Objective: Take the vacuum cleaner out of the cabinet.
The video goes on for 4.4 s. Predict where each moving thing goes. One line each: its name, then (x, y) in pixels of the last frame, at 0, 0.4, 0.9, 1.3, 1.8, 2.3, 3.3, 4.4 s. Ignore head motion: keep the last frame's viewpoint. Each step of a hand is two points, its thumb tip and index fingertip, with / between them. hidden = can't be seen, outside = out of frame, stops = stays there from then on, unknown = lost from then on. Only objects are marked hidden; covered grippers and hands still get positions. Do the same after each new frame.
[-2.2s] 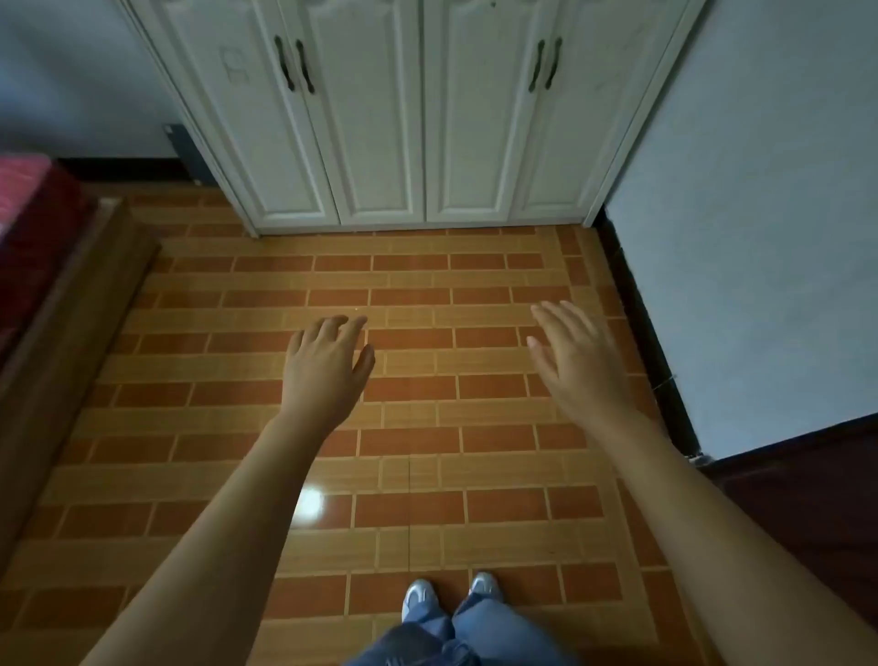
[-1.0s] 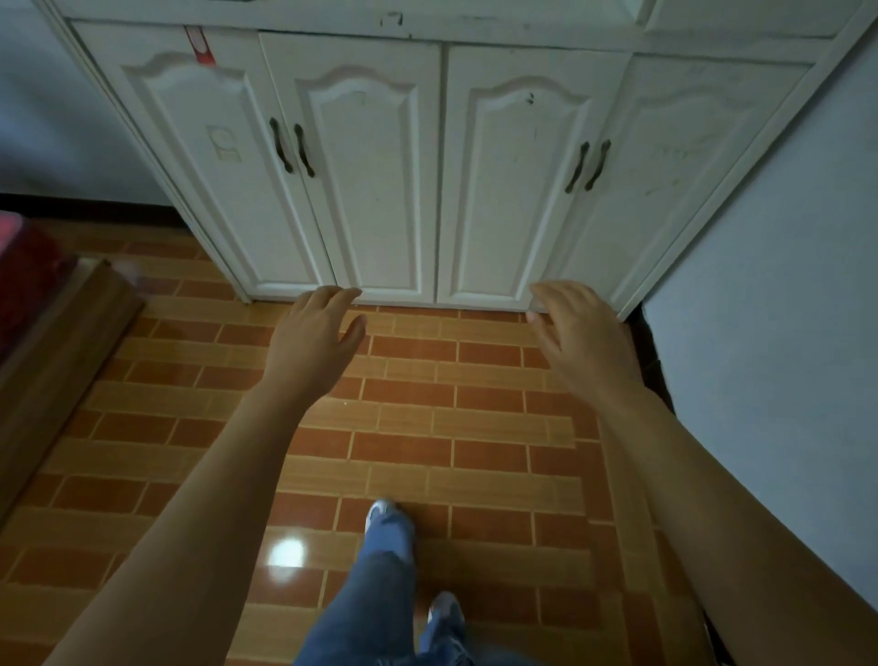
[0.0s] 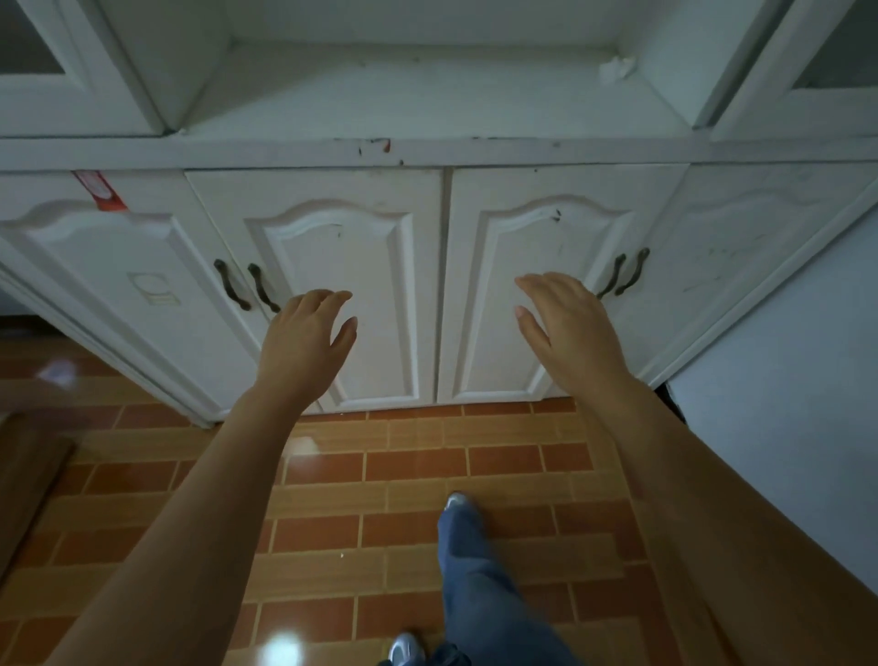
left hand: (349, 319)/(341, 294) (389, 246)/(378, 227) (390, 155)/(377, 131) (388, 23)/outside outside outside outside outside
right hand: (522, 309)/(523, 285) (521, 230)/(520, 216) (522, 148)/(517, 139) (526, 18)/(520, 7) outside outside outside outside

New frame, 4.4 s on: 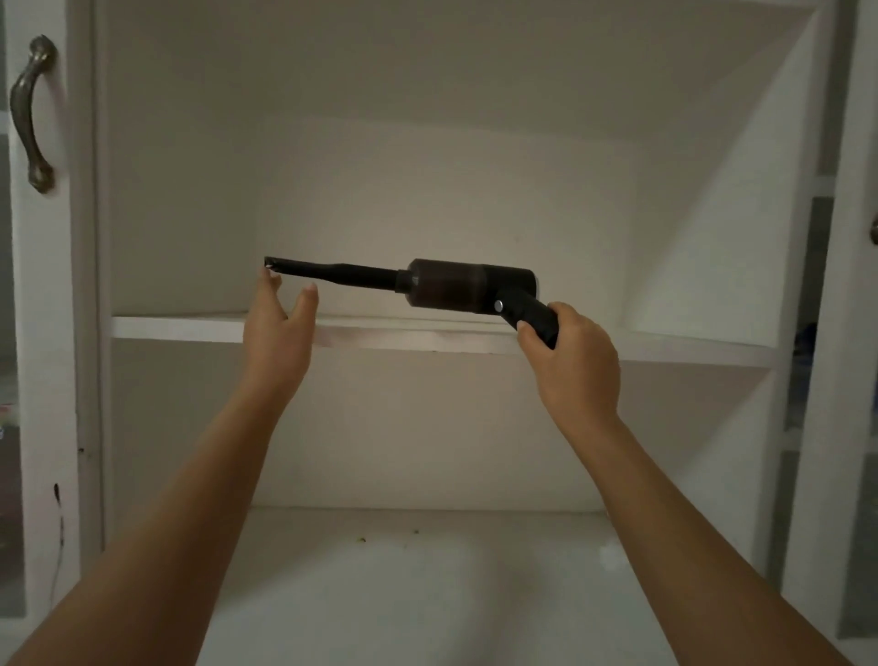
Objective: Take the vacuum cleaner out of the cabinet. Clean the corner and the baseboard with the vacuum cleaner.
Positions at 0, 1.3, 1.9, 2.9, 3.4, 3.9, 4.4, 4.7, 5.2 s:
black handheld vacuum cleaner: (458, 286) (560, 571) (514, 604) outside hidden hidden hidden hidden hidden
left hand: (308, 280)/(273, 257) (403, 573)/(388, 566) (361, 597)/(345, 585) outside unknown
right hand: (526, 318)/(538, 326) (636, 660)/(650, 614) (581, 665)/(585, 636) outside unknown

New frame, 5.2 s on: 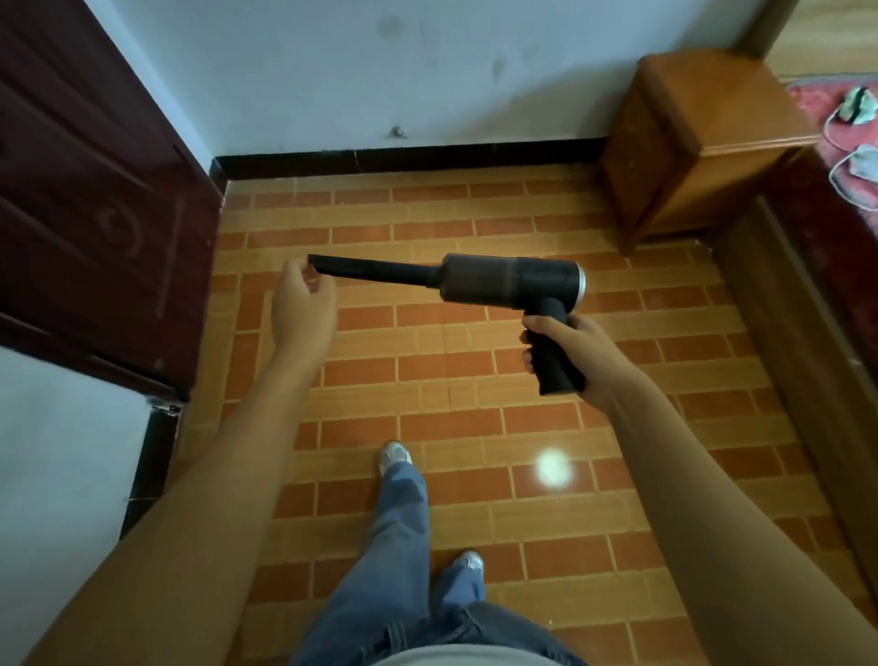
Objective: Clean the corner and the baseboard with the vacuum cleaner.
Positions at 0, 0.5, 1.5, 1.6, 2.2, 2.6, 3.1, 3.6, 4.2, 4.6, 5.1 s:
black handheld vacuum cleaner: (495, 280) (376, 156) outside outside outside outside outside outside (252, 71) (289, 142) (293, 168)
left hand: (320, 267)/(315, 255) (228, 163)/(228, 160) (204, 6)/(202, 9) outside/(197, 2) outside outside outside outside (182, 81)/(188, 78) (235, 147)/(236, 139) (246, 177)/(245, 166)
right hand: (520, 323)/(524, 319) (398, 187)/(403, 185) outside/(336, 5) outside outside outside outside outside (253, 76)/(259, 85) (292, 149)/(293, 153) (291, 174)/(295, 177)

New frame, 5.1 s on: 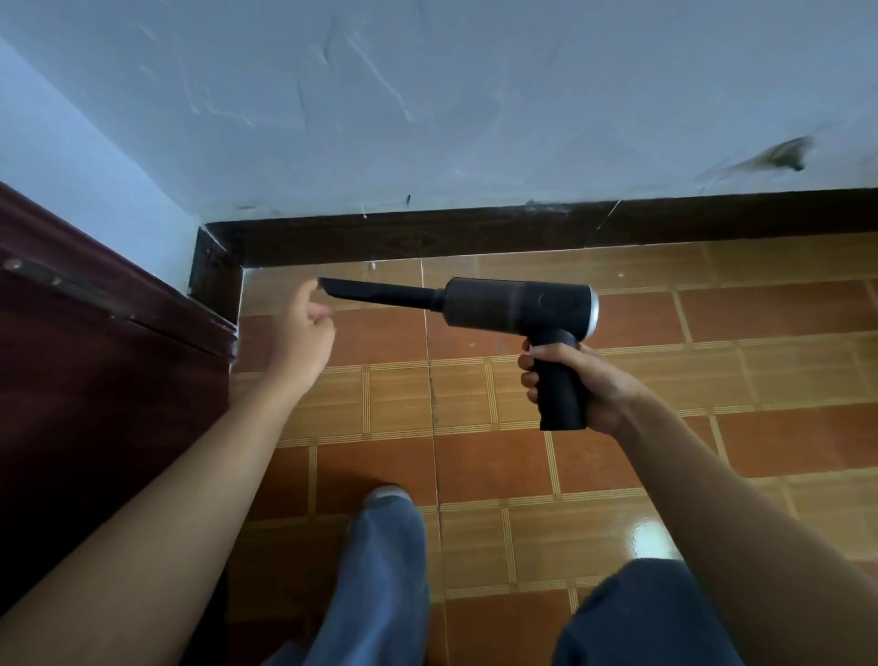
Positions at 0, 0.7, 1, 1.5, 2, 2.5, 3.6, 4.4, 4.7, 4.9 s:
black handheld vacuum cleaner: (499, 305) (509, 289) (516, 283) (497, 286) (480, 286) (464, 303) (481, 302) (471, 292) (474, 291) (466, 289)
left hand: (321, 318)/(312, 275) (332, 343)/(322, 301) (342, 365)/(333, 329) (340, 370)/(339, 339) (363, 377)/(330, 340) (372, 378)/(331, 341) (381, 386)/(333, 346) stops
right hand: (524, 359)/(522, 354) (566, 286)/(512, 334) (576, 283)/(537, 335) (547, 284)/(518, 336) (524, 283)/(481, 322) (491, 299)/(464, 334) (492, 312)/(482, 332) (480, 300)/(472, 321) (483, 302)/(476, 320) (473, 300)/(467, 319)

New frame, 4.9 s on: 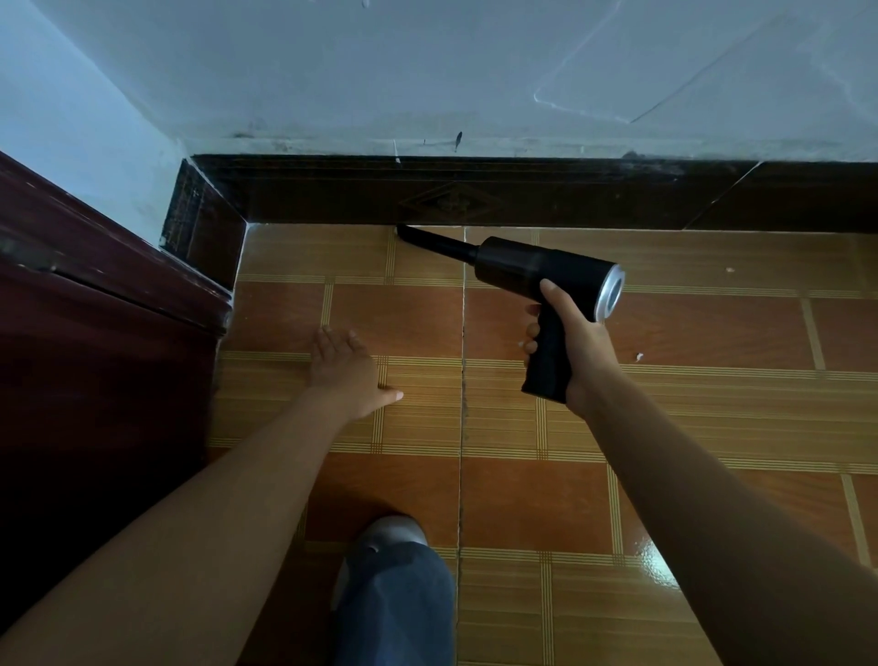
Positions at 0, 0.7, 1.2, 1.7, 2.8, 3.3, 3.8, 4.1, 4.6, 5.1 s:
black handheld vacuum cleaner: (527, 269) (522, 259) (506, 256) (465, 298) (438, 315) (458, 316) (457, 314) (421, 307) (385, 297) (440, 308)
left hand: (400, 390)/(344, 329) (397, 392)/(346, 326) (387, 388)/(347, 324) (367, 396)/(310, 338) stops
right hand: (535, 285)/(524, 311) (532, 279)/(526, 300) (512, 300)/(527, 302) (493, 345)/(505, 324) (483, 341)/(491, 331) (503, 346)/(511, 331) (499, 344)/(507, 330) (461, 336)/(467, 313) (430, 326)/(435, 305) (485, 337)/(488, 318)

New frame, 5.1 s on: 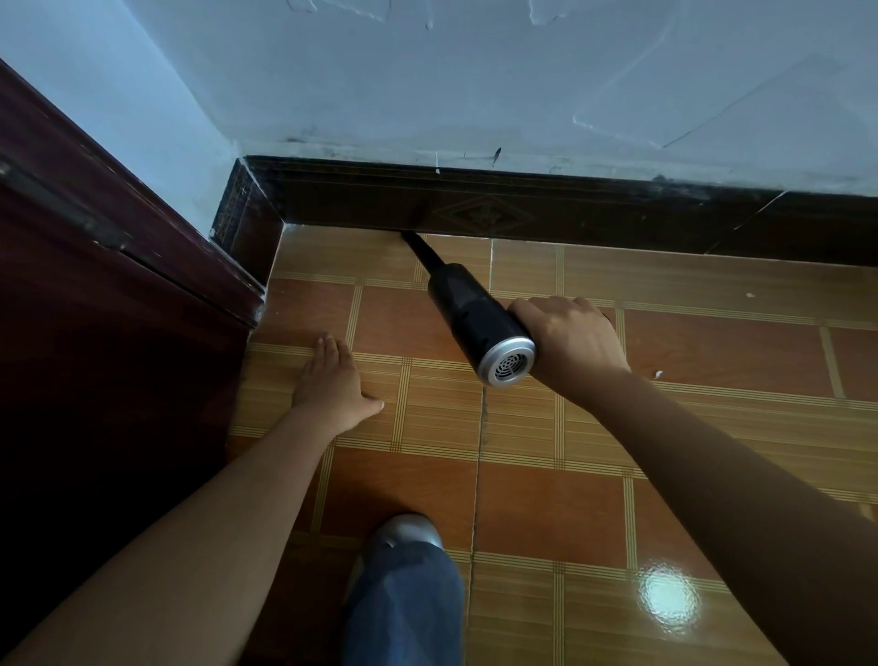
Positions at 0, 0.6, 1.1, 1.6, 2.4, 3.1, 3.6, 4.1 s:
black handheld vacuum cleaner: (469, 312) (541, 327) (578, 335) (555, 331) (511, 325) (433, 308) (451, 311) (430, 310)
left hand: (384, 398)/(339, 333) (439, 391)/(423, 326) (457, 400)/(436, 334) (451, 398)/(434, 332) (433, 399)/(394, 336) (417, 404)/(386, 336) (417, 404)/(388, 336) (388, 402)/(342, 343)
right hand: (511, 342)/(515, 324) (588, 368)/(596, 350) (629, 378)/(641, 367) (604, 374)/(617, 363) (557, 360)/(568, 349) (477, 335)/(483, 319) (492, 340)/(500, 323) (471, 336)/(476, 317)

